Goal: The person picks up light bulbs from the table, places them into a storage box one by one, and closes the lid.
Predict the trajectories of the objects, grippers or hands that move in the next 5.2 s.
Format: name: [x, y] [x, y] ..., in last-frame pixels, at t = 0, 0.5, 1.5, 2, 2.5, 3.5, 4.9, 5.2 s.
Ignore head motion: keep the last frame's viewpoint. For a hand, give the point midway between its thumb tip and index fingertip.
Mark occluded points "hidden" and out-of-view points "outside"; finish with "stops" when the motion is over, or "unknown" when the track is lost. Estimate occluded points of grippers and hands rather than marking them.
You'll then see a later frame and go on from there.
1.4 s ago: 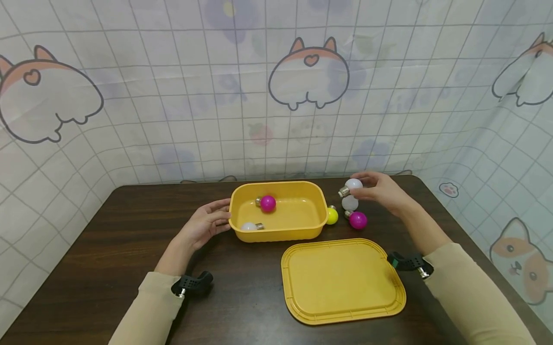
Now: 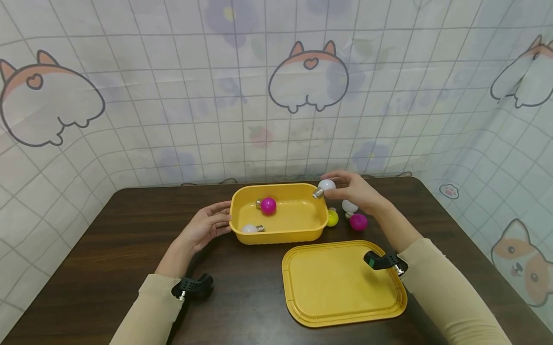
white light bulb: [326, 188] [319, 189] [305, 192] [297, 196] [291, 200] [277, 208] [265, 219] [265, 219]
right hand: [321, 186] [315, 188] [301, 192] [295, 194] [288, 198] [275, 207] [270, 213] [271, 213]

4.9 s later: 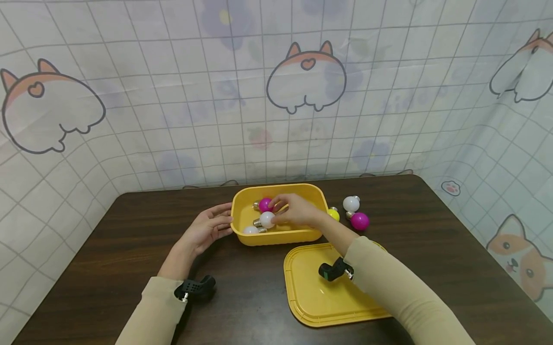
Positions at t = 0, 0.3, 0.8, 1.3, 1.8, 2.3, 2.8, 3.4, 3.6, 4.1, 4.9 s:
right hand: [270, 214] [272, 214] [279, 210] [290, 204] [301, 203] [316, 199] [330, 200] [344, 199] [349, 199] [358, 203] [352, 214]

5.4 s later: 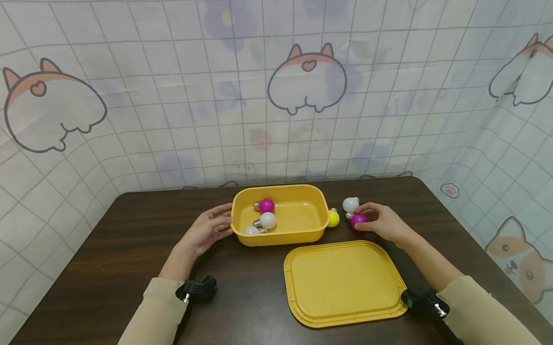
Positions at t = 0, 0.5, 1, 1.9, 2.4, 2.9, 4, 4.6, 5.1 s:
magenta light bulb: [359, 221] [359, 219] [359, 217] [357, 206] [349, 201] [338, 199] [318, 196] [307, 198] [296, 200]
right hand: [350, 217] [352, 215] [352, 213] [350, 203] [343, 197] [333, 195] [315, 194] [305, 195] [295, 196]

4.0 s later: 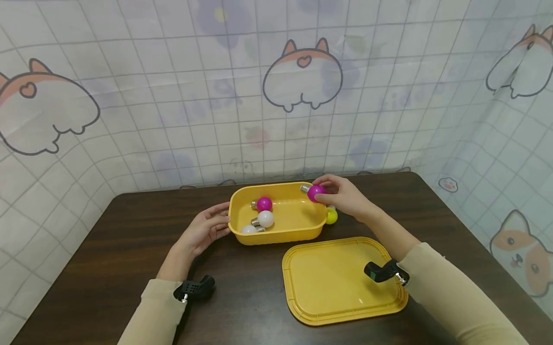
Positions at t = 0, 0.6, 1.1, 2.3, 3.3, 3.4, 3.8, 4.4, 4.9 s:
magenta light bulb: [315, 194] [304, 195] [293, 198] [279, 205] [273, 210] stops
right hand: [312, 191] [302, 193] [292, 194] [278, 200] [273, 206] [273, 206] [273, 206] [277, 198] [283, 192]

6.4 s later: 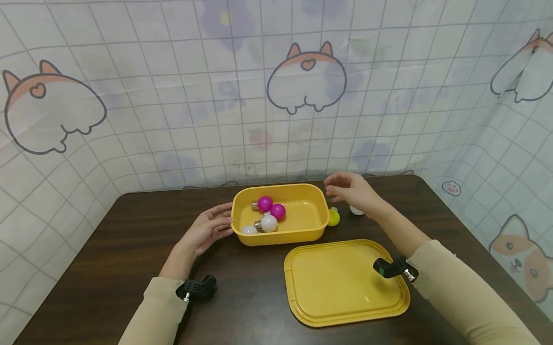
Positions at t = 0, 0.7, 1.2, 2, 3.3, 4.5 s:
white light bulb: [356, 210] [356, 210] [356, 210] [359, 206] [358, 207] [345, 194]
right hand: [323, 186] [348, 189] [359, 192] [356, 198] [351, 203] [339, 192]

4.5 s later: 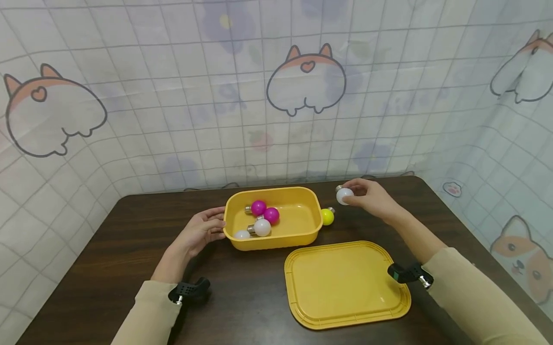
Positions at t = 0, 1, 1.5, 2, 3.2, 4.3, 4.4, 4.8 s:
white light bulb: [345, 196] [321, 191] [309, 193] [300, 195] [284, 202] [284, 211] stops
right hand: [340, 193] [318, 189] [306, 191] [297, 193] [282, 201] [283, 199] [283, 198] [291, 195]

